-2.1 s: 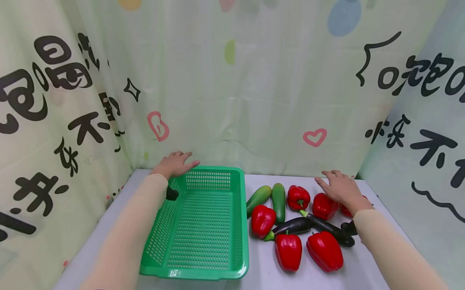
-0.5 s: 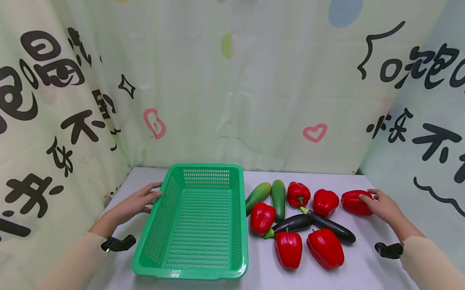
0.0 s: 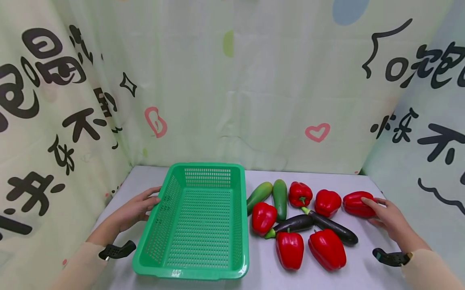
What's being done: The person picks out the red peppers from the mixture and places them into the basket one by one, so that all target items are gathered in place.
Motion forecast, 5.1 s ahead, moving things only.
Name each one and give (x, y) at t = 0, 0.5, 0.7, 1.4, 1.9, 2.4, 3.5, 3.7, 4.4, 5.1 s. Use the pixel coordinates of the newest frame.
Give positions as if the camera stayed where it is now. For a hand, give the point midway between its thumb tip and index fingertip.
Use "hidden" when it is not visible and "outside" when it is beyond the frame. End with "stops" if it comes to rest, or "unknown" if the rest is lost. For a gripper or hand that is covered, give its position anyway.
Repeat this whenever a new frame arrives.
red bell pepper: (359, 204) (360, 204) (360, 204) (358, 199) (356, 195) (352, 191) (326, 180) (319, 179) (286, 187) (252, 204)
right hand: (376, 198) (378, 199) (378, 198) (377, 194) (374, 190) (369, 186) (339, 175) (331, 174) (298, 179) (261, 198)

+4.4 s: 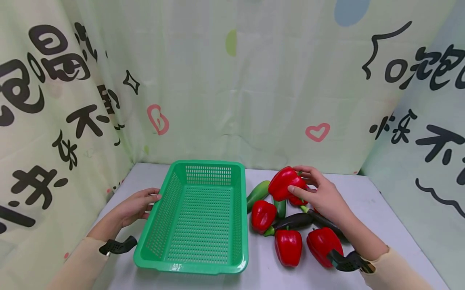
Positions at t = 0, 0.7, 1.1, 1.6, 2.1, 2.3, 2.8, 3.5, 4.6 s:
red bell pepper: (286, 184) (253, 201) (237, 212) (223, 227) (217, 237) (216, 240) (219, 246) stops
right hand: (297, 177) (261, 195) (242, 208) (226, 228) (221, 240) (220, 242) (215, 242) (218, 238) (237, 226)

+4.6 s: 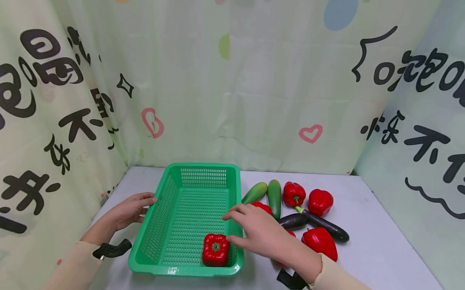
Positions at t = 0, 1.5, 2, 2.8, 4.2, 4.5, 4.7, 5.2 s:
red bell pepper: (320, 244) (320, 244) (320, 244) (330, 258) (315, 239) (309, 235) (306, 231) (300, 224)
right hand: (232, 227) (290, 232) (311, 239) (326, 246) (316, 230) (311, 227) (308, 223) (302, 218)

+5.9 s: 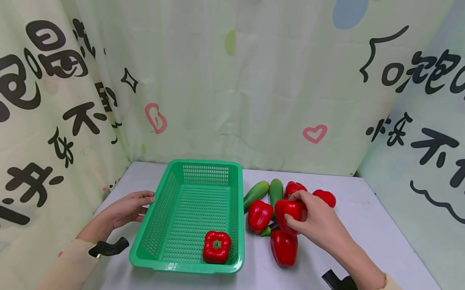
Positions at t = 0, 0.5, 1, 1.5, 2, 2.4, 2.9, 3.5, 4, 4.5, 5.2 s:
red bell pepper: (290, 217) (284, 215) (276, 214) (268, 213) (258, 212) (248, 215) (231, 217) (205, 222) (198, 224) (191, 231) (190, 240)
right hand: (292, 209) (286, 207) (278, 207) (271, 206) (261, 206) (252, 208) (235, 211) (210, 220) (203, 226) (199, 234) (198, 244)

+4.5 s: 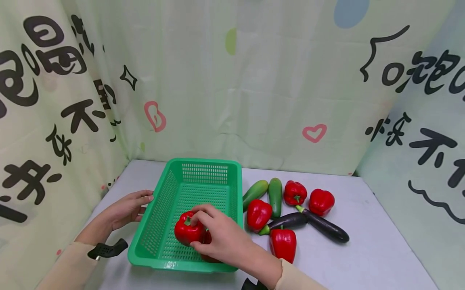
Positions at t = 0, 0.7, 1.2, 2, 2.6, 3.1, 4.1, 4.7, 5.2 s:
red bell pepper: (190, 230) (189, 239) (188, 243) stops
right hand: (198, 233) (197, 242) (200, 247) (200, 244) (203, 238) (209, 228) (236, 221) (252, 227) (266, 235)

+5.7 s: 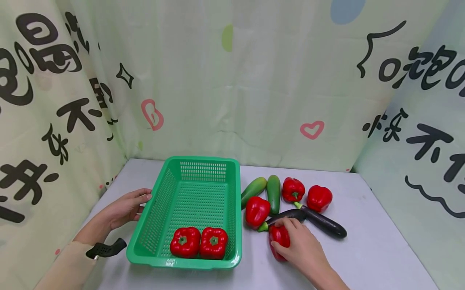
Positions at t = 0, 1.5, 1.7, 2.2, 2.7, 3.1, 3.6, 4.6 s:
red bell pepper: (280, 242) (277, 237) (275, 235) (271, 227) (264, 220) (255, 214) (243, 210) (210, 212)
right hand: (280, 235) (278, 230) (277, 228) (273, 222) (265, 216) (258, 211) (246, 209) (213, 208)

